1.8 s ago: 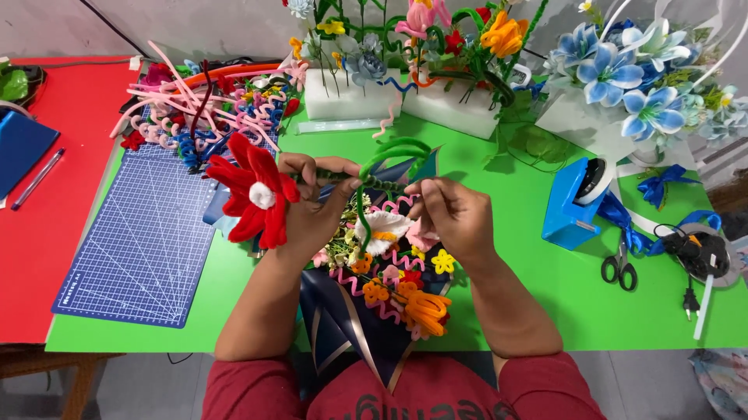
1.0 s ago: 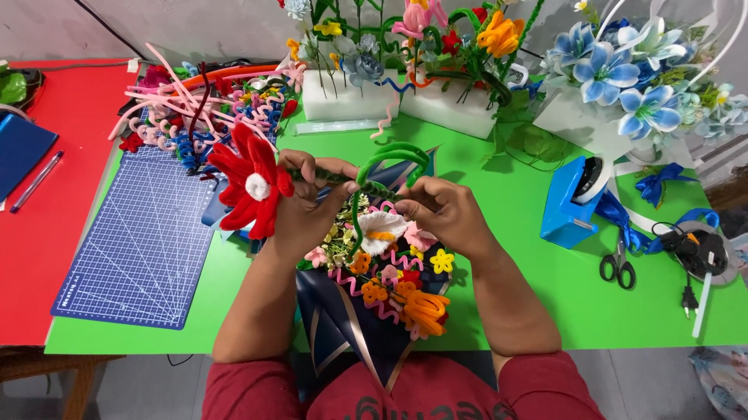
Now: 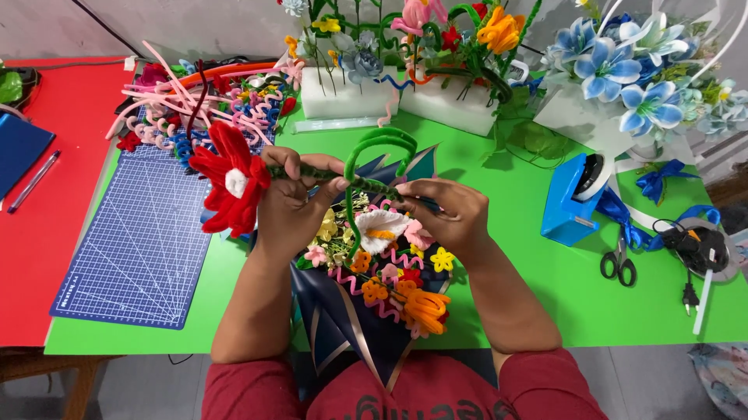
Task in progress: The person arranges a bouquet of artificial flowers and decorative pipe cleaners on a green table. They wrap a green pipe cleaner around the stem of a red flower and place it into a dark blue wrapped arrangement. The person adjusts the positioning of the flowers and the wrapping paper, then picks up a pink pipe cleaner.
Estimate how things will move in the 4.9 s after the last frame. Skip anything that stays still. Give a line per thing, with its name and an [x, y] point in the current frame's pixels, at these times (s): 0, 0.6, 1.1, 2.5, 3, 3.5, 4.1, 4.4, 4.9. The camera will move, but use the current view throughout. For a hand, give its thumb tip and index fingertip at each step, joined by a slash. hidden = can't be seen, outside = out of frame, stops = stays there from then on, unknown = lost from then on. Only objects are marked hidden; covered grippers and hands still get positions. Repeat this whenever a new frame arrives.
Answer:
red pipe-cleaner flower with green stem: [245, 182] [269, 177] [287, 186] [434, 114] [643, 173] [597, 251] [534, 253] [542, 275] [562, 278]
flower bouquet in dark blue wrapping: [355, 259] [355, 259] [355, 259] [355, 259] [355, 259] [355, 252] [349, 247] stops
left hand: [334, 179]/[327, 176] [332, 168]/[320, 160] [289, 205]/[332, 131] [367, 191]/[334, 129] [411, 256]/[419, 234] [384, 270]/[390, 264] [350, 265]/[354, 264] [361, 266]/[365, 265] [373, 263]/[376, 260]
right hand: [400, 199]/[405, 191] [397, 216]/[396, 199] [399, 199]/[394, 192] [410, 195]/[409, 194] [474, 214]/[476, 207] [442, 263]/[446, 257] [500, 341]/[492, 335] [430, 274]/[425, 267] [447, 263]/[434, 260]

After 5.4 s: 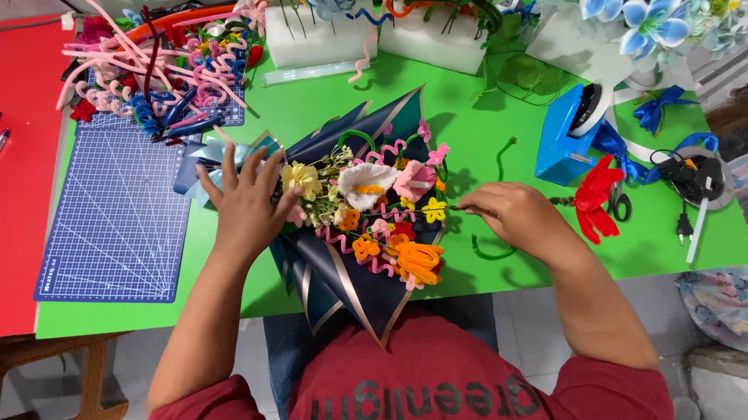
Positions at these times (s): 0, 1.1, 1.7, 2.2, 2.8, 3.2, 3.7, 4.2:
red pipe-cleaner flower with green stem: [590, 201] [615, 214] [544, 216] [580, 221] [530, 222] [503, 221] [488, 223] [489, 219]
left hand: [300, 188]/[281, 154] [282, 191]/[269, 164] [283, 192]/[268, 165] [283, 193]/[267, 165] [283, 192]/[269, 164] [281, 190]/[269, 163] [282, 190]/[268, 162] [239, 210]/[246, 150]
right hand: [468, 208]/[463, 207] [492, 217]/[486, 216] [440, 216]/[436, 214] [467, 219]/[461, 219] [429, 220]/[425, 217] [407, 214]/[402, 211] [396, 211]/[391, 209] [394, 210]/[391, 208]

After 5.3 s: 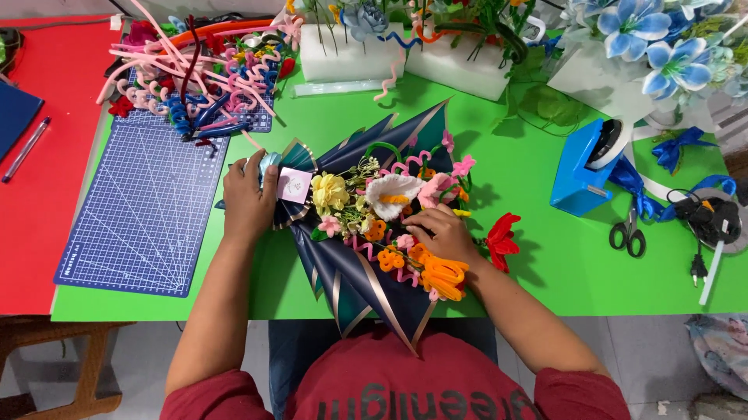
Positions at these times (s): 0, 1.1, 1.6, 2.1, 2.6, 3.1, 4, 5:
red pipe-cleaner flower with green stem: [499, 241] [481, 240] [481, 238] [475, 232] [472, 230] [462, 226] [481, 225] [487, 222]
right hand: [408, 226]/[404, 223] [391, 229]/[392, 220] [401, 230]/[402, 223] [392, 227]/[393, 219] [398, 223]/[392, 230] [390, 216]/[384, 226] [400, 223]/[394, 218] [403, 225]/[398, 223]

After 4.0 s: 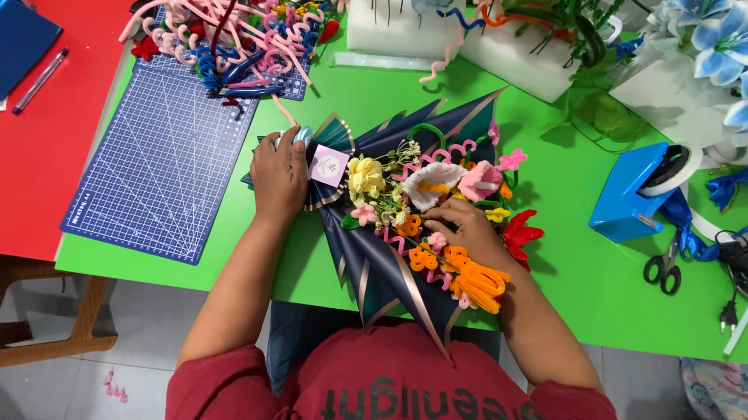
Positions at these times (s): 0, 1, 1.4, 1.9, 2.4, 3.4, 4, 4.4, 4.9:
red pipe-cleaner flower with green stem: [518, 237] [525, 235] [502, 232] [495, 227] [490, 222] [486, 224] [466, 218] [484, 229] [451, 227]
left hand: [298, 143]/[298, 130] [300, 144]/[301, 130] [301, 144]/[300, 130] [300, 142]/[299, 129] [300, 142]/[299, 127] [284, 155]/[272, 135] [288, 157]/[279, 140] [290, 149]/[252, 116] [416, 188]/[398, 173]
right hand: [428, 220]/[422, 214] [432, 223]/[427, 220] [419, 216]/[412, 211] [418, 215]/[408, 207] [411, 208]/[403, 201] [490, 239]/[488, 232] [471, 229]/[468, 222] [516, 234]/[520, 224] [450, 228]/[445, 212]

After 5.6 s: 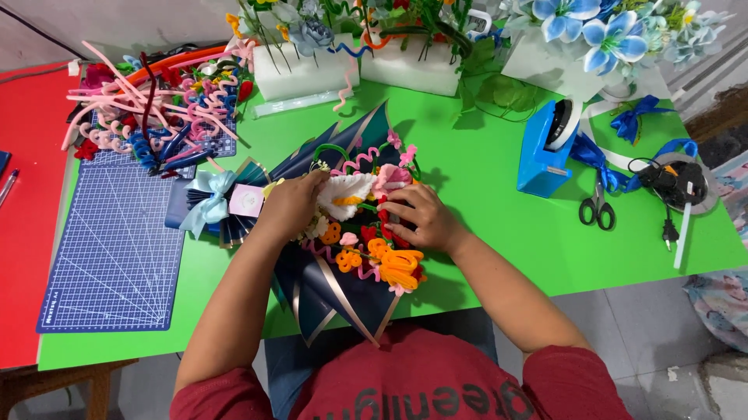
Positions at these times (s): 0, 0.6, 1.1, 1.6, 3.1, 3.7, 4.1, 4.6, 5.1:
red pipe-cleaner flower with green stem: [386, 223] [392, 219] [385, 221] [386, 218] [418, 172] stops
flower bouquet in dark blue wrapping: [316, 219] [315, 221] [314, 222] [313, 222] [314, 220] [310, 220] [309, 222] [337, 218] [348, 217]
left hand: [316, 186]/[326, 177] [319, 194]/[336, 195] [335, 197]/[348, 185] [331, 212]/[332, 202] [329, 217]/[329, 205] [269, 247]/[269, 229] [228, 240]/[224, 222] [200, 240]/[199, 229] [224, 284]/[208, 257]
right hand: [382, 227]/[379, 206] [384, 217]/[386, 198] [382, 219]/[377, 196] [385, 221]/[381, 207] [374, 160]/[367, 151] [401, 281]/[406, 236] [391, 271]/[388, 246] [440, 228]/[437, 213] [467, 220]/[473, 191]

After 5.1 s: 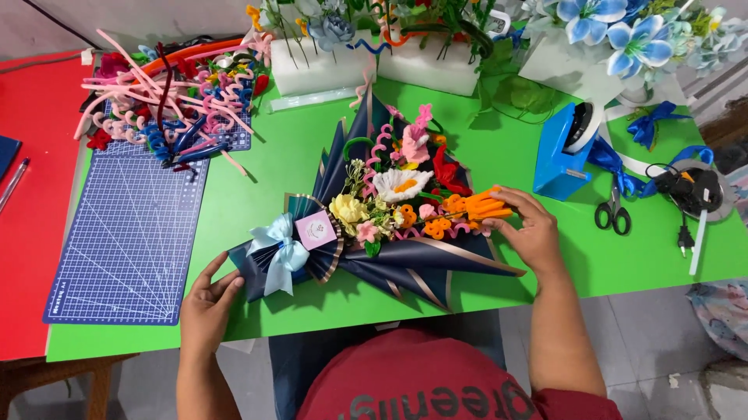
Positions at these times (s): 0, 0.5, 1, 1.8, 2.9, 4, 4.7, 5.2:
left hand: [240, 282]/[224, 254] [240, 288]/[221, 258] [247, 288]/[215, 255] [255, 287]/[228, 243] [252, 262]/[238, 231] [253, 266]/[246, 239] [261, 283]/[238, 239] [249, 279]/[256, 268]
right hand: [486, 223]/[493, 194] [486, 222]/[491, 203] [485, 226]/[489, 202] [468, 232]/[463, 218] [459, 226]/[457, 217] [444, 228]/[443, 220] [484, 299]/[491, 249] [509, 284]/[520, 282]

